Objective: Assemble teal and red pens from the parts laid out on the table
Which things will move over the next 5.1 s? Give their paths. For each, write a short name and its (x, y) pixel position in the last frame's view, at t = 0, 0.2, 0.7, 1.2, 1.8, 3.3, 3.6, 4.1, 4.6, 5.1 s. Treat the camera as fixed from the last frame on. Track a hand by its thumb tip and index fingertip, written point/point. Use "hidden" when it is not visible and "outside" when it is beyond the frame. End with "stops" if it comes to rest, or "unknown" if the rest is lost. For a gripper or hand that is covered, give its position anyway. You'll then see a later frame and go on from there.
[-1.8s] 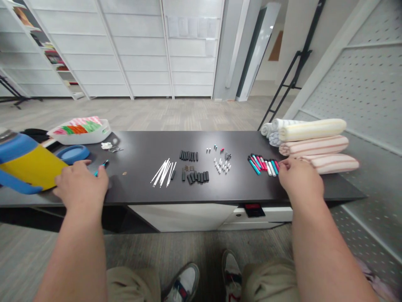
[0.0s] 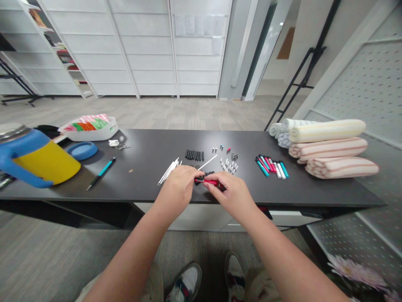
red pen barrel: (207, 181) (213, 180) (188, 162) (185, 161) (186, 163) (187, 164) (186, 164) (200, 172) (209, 176) (210, 176)
white ink refill: (207, 163) (208, 163) (193, 152) (191, 153) (190, 154) (193, 153) (192, 154) (201, 159) (205, 164) (208, 163)
left hand: (193, 178)/(206, 177) (200, 184)/(210, 176) (190, 168)/(195, 167) (188, 166)/(192, 166) (188, 166)/(193, 166) (189, 167)/(193, 168) (188, 167)/(193, 168) (201, 177)/(204, 176) (204, 182)/(209, 176) (205, 182)/(211, 176)
right hand: (207, 184)/(205, 183) (209, 182)/(207, 179) (242, 163)/(240, 162) (237, 168)/(239, 169) (232, 168)/(231, 171) (229, 171)/(229, 172) (226, 175)/(227, 176) (220, 175)/(221, 176) (222, 174)/(215, 172) (226, 174)/(218, 161)

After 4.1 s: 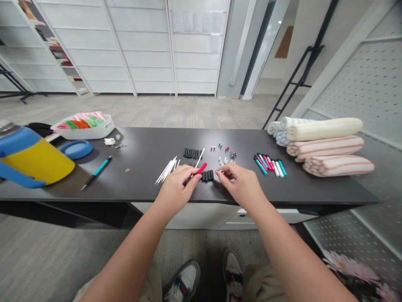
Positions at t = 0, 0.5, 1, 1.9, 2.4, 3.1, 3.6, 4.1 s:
red pen barrel: (199, 171) (207, 175) (207, 175) (207, 176) (206, 177) (193, 164) (188, 162) (187, 166)
white ink refill: (200, 158) (204, 163) (206, 162) (239, 160) (218, 167) (196, 151) (184, 147) (180, 149)
left hand: (199, 176)/(202, 175) (203, 181)/(208, 175) (204, 181)/(209, 175) (206, 181)/(210, 176) (204, 183)/(209, 179) (193, 169)/(198, 167) (189, 165)/(194, 163) (191, 168)/(187, 155)
right hand: (218, 174)/(219, 175) (220, 173)/(213, 171) (225, 172)/(216, 160) (226, 166)/(223, 164) (210, 177)/(210, 163) (228, 148)/(227, 148) (224, 147)/(224, 147) (204, 176)/(205, 176)

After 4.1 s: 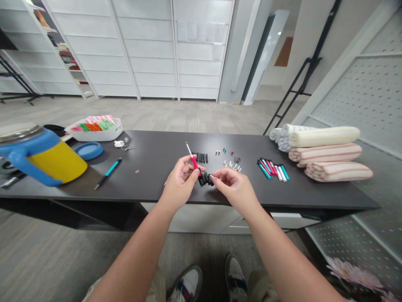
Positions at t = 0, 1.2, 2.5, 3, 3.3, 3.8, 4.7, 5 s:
white ink refill: (190, 152) (168, 157) stops
small metal pen push button: (211, 175) (201, 175) stops
left hand: (200, 170)/(196, 158) (171, 152)/(177, 163) (172, 154)/(178, 167) stops
right hand: (212, 178)/(212, 178) (204, 180)/(202, 178) (202, 179)/(200, 184) stops

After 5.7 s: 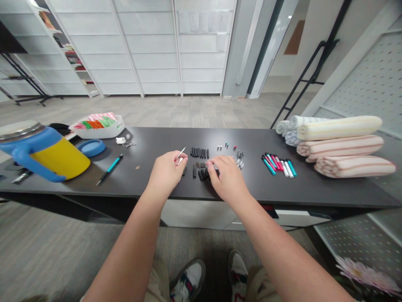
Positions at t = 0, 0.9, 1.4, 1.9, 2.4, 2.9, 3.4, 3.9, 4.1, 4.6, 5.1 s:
red pen barrel: (176, 160) hidden hidden hidden (200, 172) hidden hidden hidden hidden (206, 171) (205, 171)
white ink refill: (180, 154) (188, 163) (186, 163) (204, 169) (205, 162) (216, 163) (217, 163) (214, 166) (212, 164) (213, 166) (216, 165)
left hand: (187, 161)/(187, 162) (190, 167)/(190, 167) (187, 167)/(186, 169) (207, 170)/(208, 164) (211, 168)/(209, 161) (212, 169)/(213, 176) (212, 170)/(214, 177) (212, 170)/(213, 178) (211, 169)/(212, 175) (211, 173)/(213, 165) (213, 171)/(217, 170)
right hand: (210, 164)/(206, 168) (206, 169)/(205, 175) (205, 171)/(204, 176) (213, 163)/(209, 168) (220, 160)/(217, 162) (228, 157)/(229, 155) (228, 157)/(228, 155) (220, 161)/(218, 161) (217, 163)/(215, 161) (216, 165)/(216, 168) (219, 162)/(219, 167)

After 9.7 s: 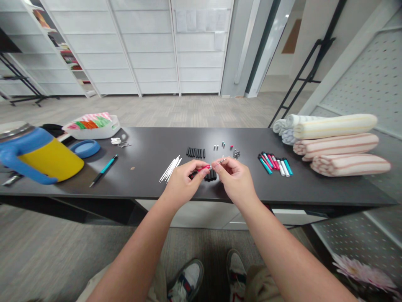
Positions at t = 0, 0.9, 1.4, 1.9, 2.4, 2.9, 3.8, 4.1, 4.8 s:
red pen barrel: (202, 169) (201, 170) (202, 169) (201, 169) (202, 170) (197, 164) (150, 160) (165, 158) (179, 142)
white ink refill: (212, 166) (212, 166) (212, 166) (210, 163) (208, 160) (206, 157) (156, 149) (173, 152) (184, 139)
small metal spring: hidden hidden hidden hidden hidden (211, 152) (159, 143) (178, 146) (188, 135)
left hand: (208, 171)/(209, 169) (207, 171)/(209, 169) (207, 171)/(209, 169) (206, 171)/(208, 169) (207, 172)/(209, 171) (201, 165)/(202, 163) (165, 158)/(160, 163) (177, 160)/(173, 164) (187, 148)/(182, 151)
right hand: (213, 164)/(213, 170) (214, 162)/(214, 169) (213, 162)/(214, 169) (211, 165)/(210, 169) (211, 165)/(211, 169) (208, 173)/(210, 165) (211, 177)/(215, 170) (213, 173)/(215, 170) (217, 168)/(216, 170)

